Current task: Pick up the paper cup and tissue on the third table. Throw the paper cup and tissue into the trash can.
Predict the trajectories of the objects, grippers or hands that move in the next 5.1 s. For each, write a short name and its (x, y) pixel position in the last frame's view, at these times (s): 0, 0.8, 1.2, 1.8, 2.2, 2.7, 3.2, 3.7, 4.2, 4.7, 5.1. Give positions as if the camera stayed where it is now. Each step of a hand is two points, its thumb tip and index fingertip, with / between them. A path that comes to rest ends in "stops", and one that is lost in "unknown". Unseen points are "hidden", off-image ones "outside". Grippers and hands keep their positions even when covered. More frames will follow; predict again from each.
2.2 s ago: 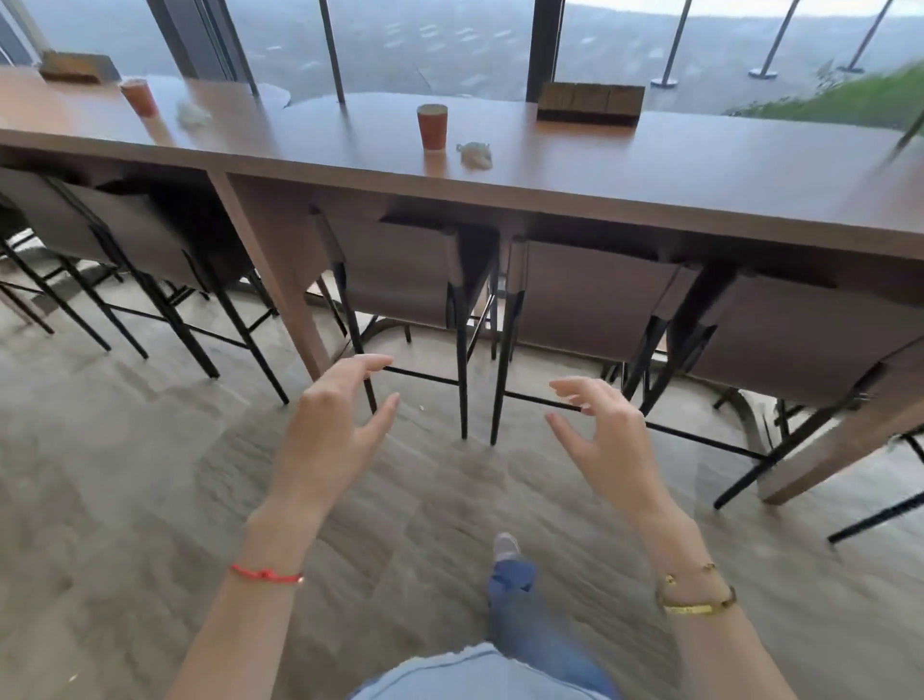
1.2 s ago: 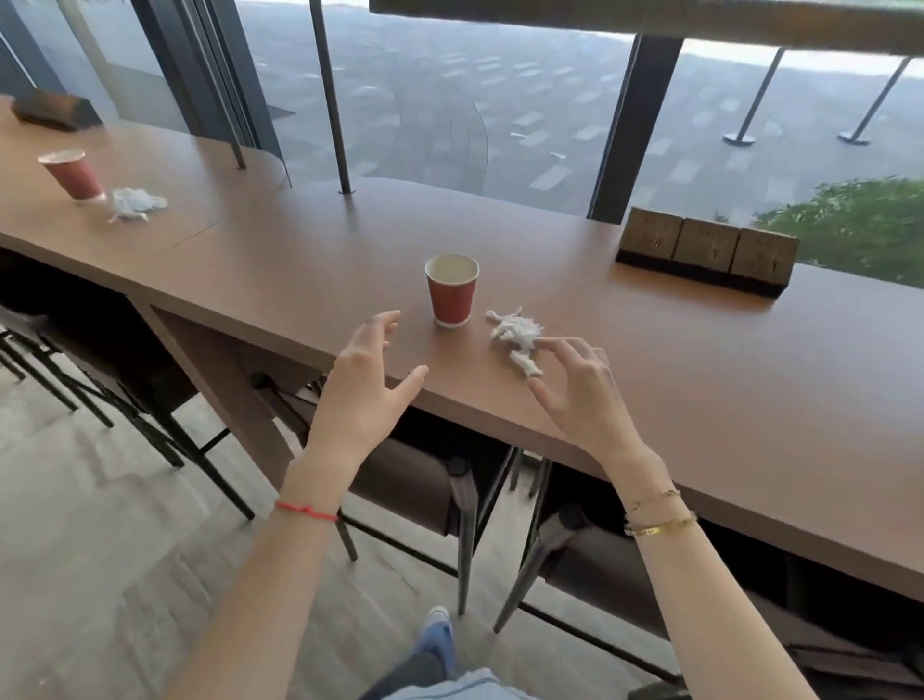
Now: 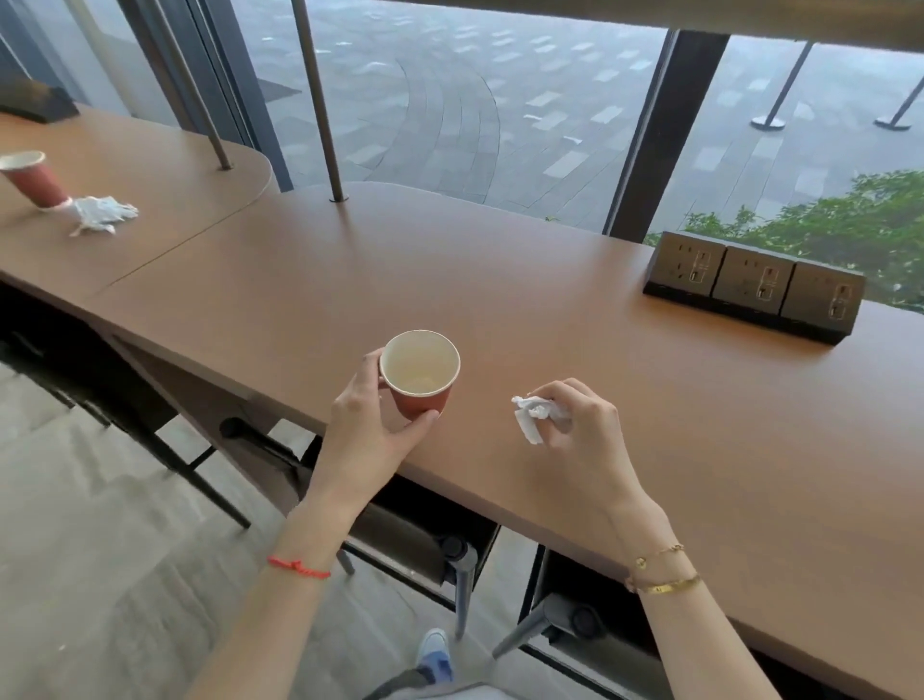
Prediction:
red paper cup: (420, 372) outside hidden hidden hidden hidden hidden hidden hidden hidden hidden
crumpled white tissue: (536, 416) outside outside hidden hidden hidden hidden hidden hidden hidden hidden
left hand: (438, 416)/(397, 350) outside unknown
right hand: (540, 419)/(530, 410) outside outside unknown

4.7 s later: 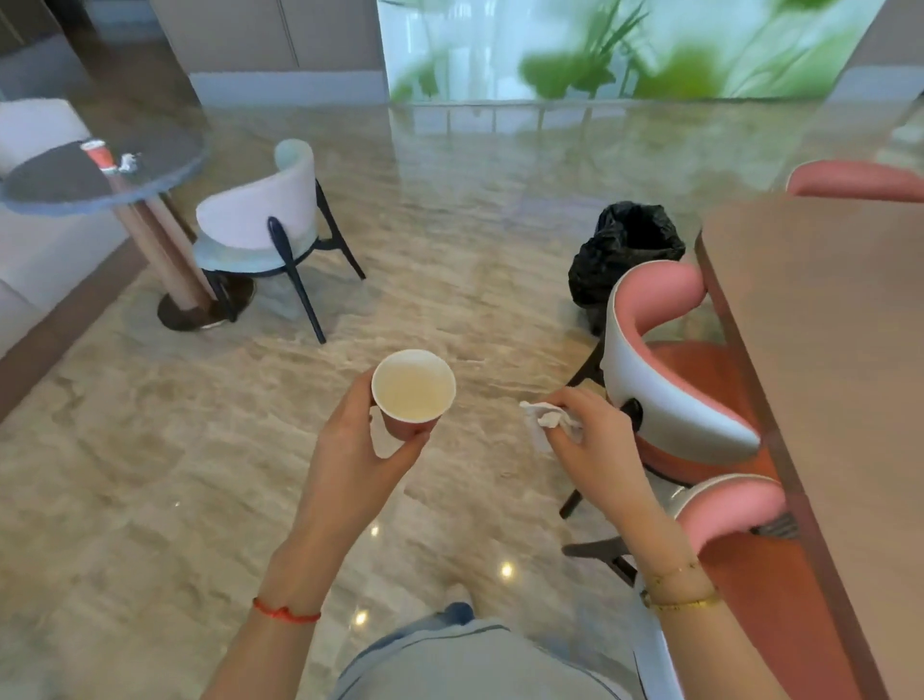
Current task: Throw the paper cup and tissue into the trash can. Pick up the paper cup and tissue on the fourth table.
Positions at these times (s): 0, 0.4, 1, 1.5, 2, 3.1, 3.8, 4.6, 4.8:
red paper cup: (413, 393) (464, 243) (527, 117) (569, 82) (627, 100) hidden hidden hidden hidden
crumpled white tissue: (547, 420) (558, 292) (585, 156) (606, 118) (654, 117) (653, 126) hidden hidden hidden
left hand: (431, 433)/(398, 371) (475, 269)/(459, 226) (533, 135)/(524, 105) (570, 95)/(568, 74) (625, 109)/(625, 97) (657, 112)/(665, 108) (642, 105)/(656, 103) (560, 166)/(573, 168) (546, 194)/(558, 197)
right hand: (544, 415)/(538, 411) (557, 288)/(552, 286) (584, 149)/(582, 149) (607, 116)/(606, 113) (655, 119)/(653, 118) (702, 118)/(712, 116) (638, 119)/(651, 118) (495, 186)/(501, 189) (470, 211)/(473, 216)

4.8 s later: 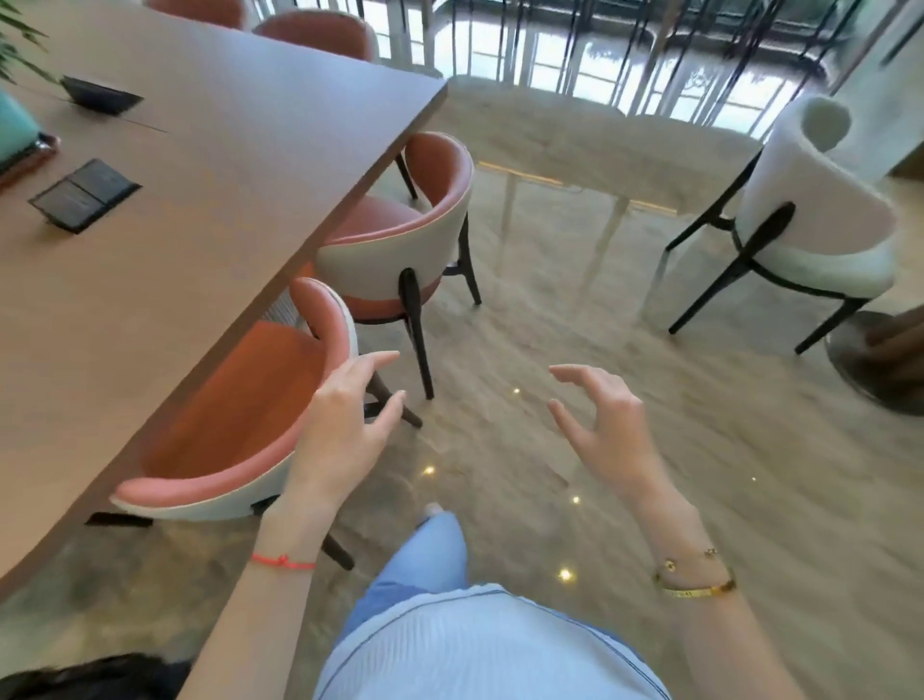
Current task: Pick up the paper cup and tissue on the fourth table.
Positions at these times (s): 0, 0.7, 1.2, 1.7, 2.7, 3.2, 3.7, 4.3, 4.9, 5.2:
left hand: (401, 396)/(398, 356) (540, 108)/(542, 85) (595, 26)/(595, 9) outside outside outside outside outside outside outside
right hand: (550, 405)/(551, 377) (638, 151)/(643, 135) (666, 44)/(669, 32) outside outside outside outside outside outside outside

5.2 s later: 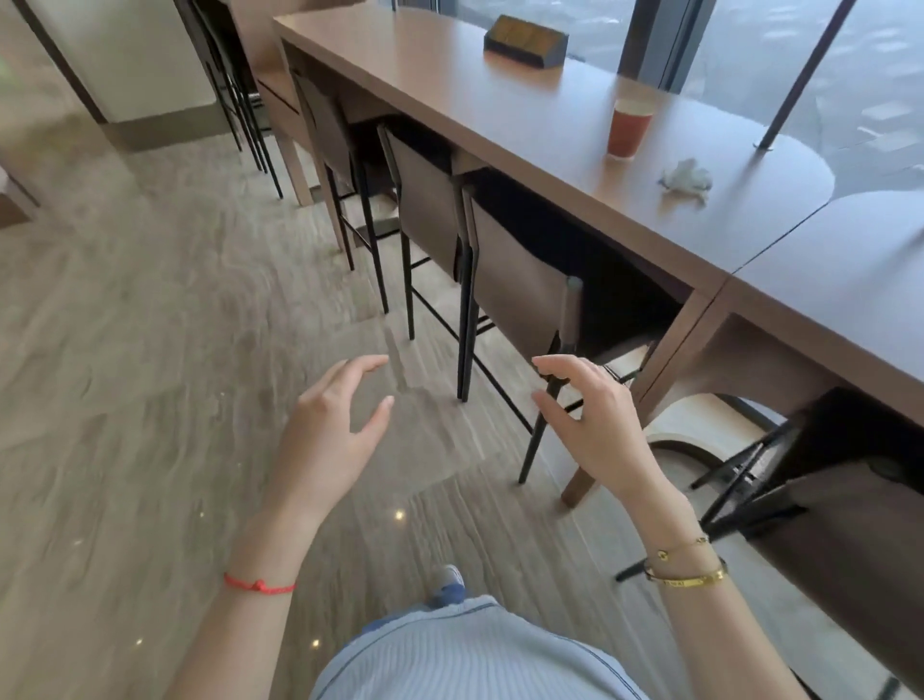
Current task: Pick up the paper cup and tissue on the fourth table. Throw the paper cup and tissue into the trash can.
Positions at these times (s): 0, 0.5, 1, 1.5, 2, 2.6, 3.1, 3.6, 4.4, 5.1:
red paper cup: (630, 128) (630, 128) (630, 128) (630, 127) (592, 118) (445, 160) (241, 306) outside hidden hidden
crumpled white tissue: (686, 180) (686, 180) (686, 180) (675, 176) (647, 159) (521, 159) (339, 252) (33, 588) hidden hidden
left hand: (387, 403)/(387, 365) (485, 209)/(488, 183) (595, 133)/(594, 99) (630, 144)/(625, 94) (596, 137)/(591, 92) (463, 180)/(434, 144) (284, 320)/(212, 298) outside unknown
right hand: (536, 393)/(535, 363) (579, 223)/(584, 205) (669, 157)/(694, 142) (668, 171)/(678, 176) (642, 164)/(646, 162) (517, 168)/(517, 160) (337, 266)/(334, 258) (53, 594)/(36, 589) unknown

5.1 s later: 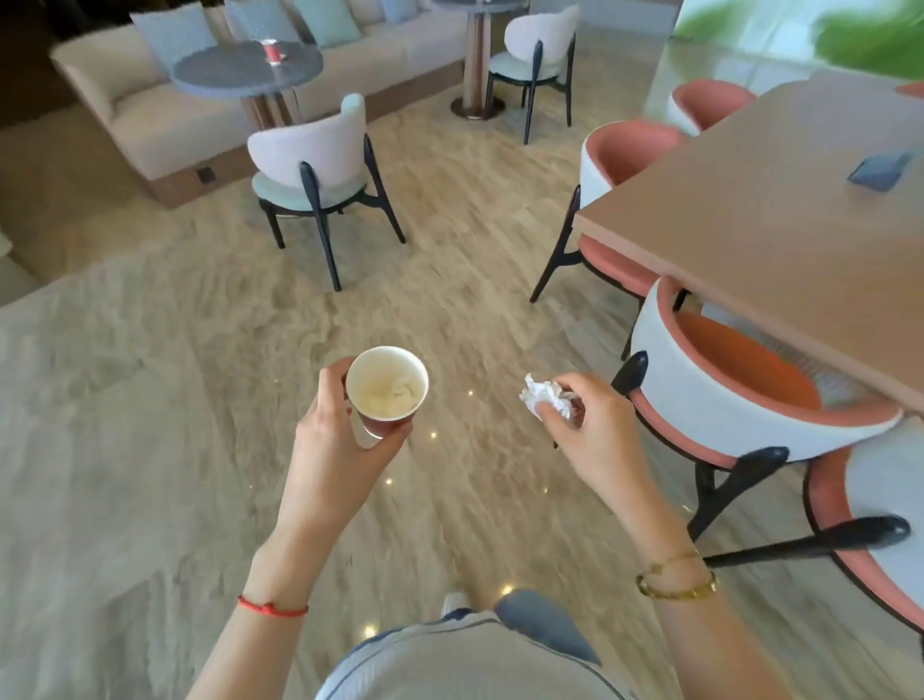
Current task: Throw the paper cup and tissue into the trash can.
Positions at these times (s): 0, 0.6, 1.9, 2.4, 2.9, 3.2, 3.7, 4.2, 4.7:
red paper cup: (385, 390) (439, 171) (499, 25) outside outside outside outside (799, 13) (798, 35)
crumpled white tissue: (546, 397) (536, 247) (557, 113) (600, 68) (653, 51) (692, 58) (766, 61) (792, 92) (767, 110)
left hand: (413, 425)/(366, 368) (453, 186)/(430, 152) (503, 30)/(496, 12) outside outside outside outside (795, 14)/(803, 6) (800, 30)/(813, 27)
right hand: (540, 409)/(549, 393) (524, 192)/(529, 184) (541, 43)/(545, 43) (588, 3)/(592, 3) outside outside outside (800, 28)/(802, 30) (812, 38)/(817, 44)

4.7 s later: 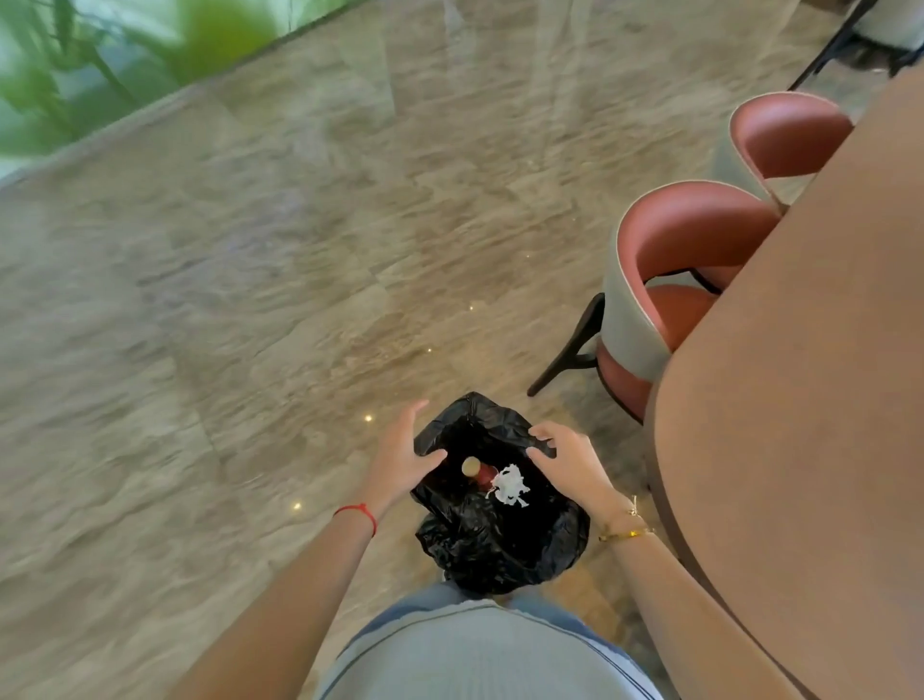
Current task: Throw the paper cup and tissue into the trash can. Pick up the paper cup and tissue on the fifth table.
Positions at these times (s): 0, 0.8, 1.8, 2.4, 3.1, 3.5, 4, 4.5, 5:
left hand: (447, 451)/(428, 401) (322, 683)/(284, 649) unknown
right hand: (529, 449)/(533, 430) (450, 517)/(431, 484) unknown

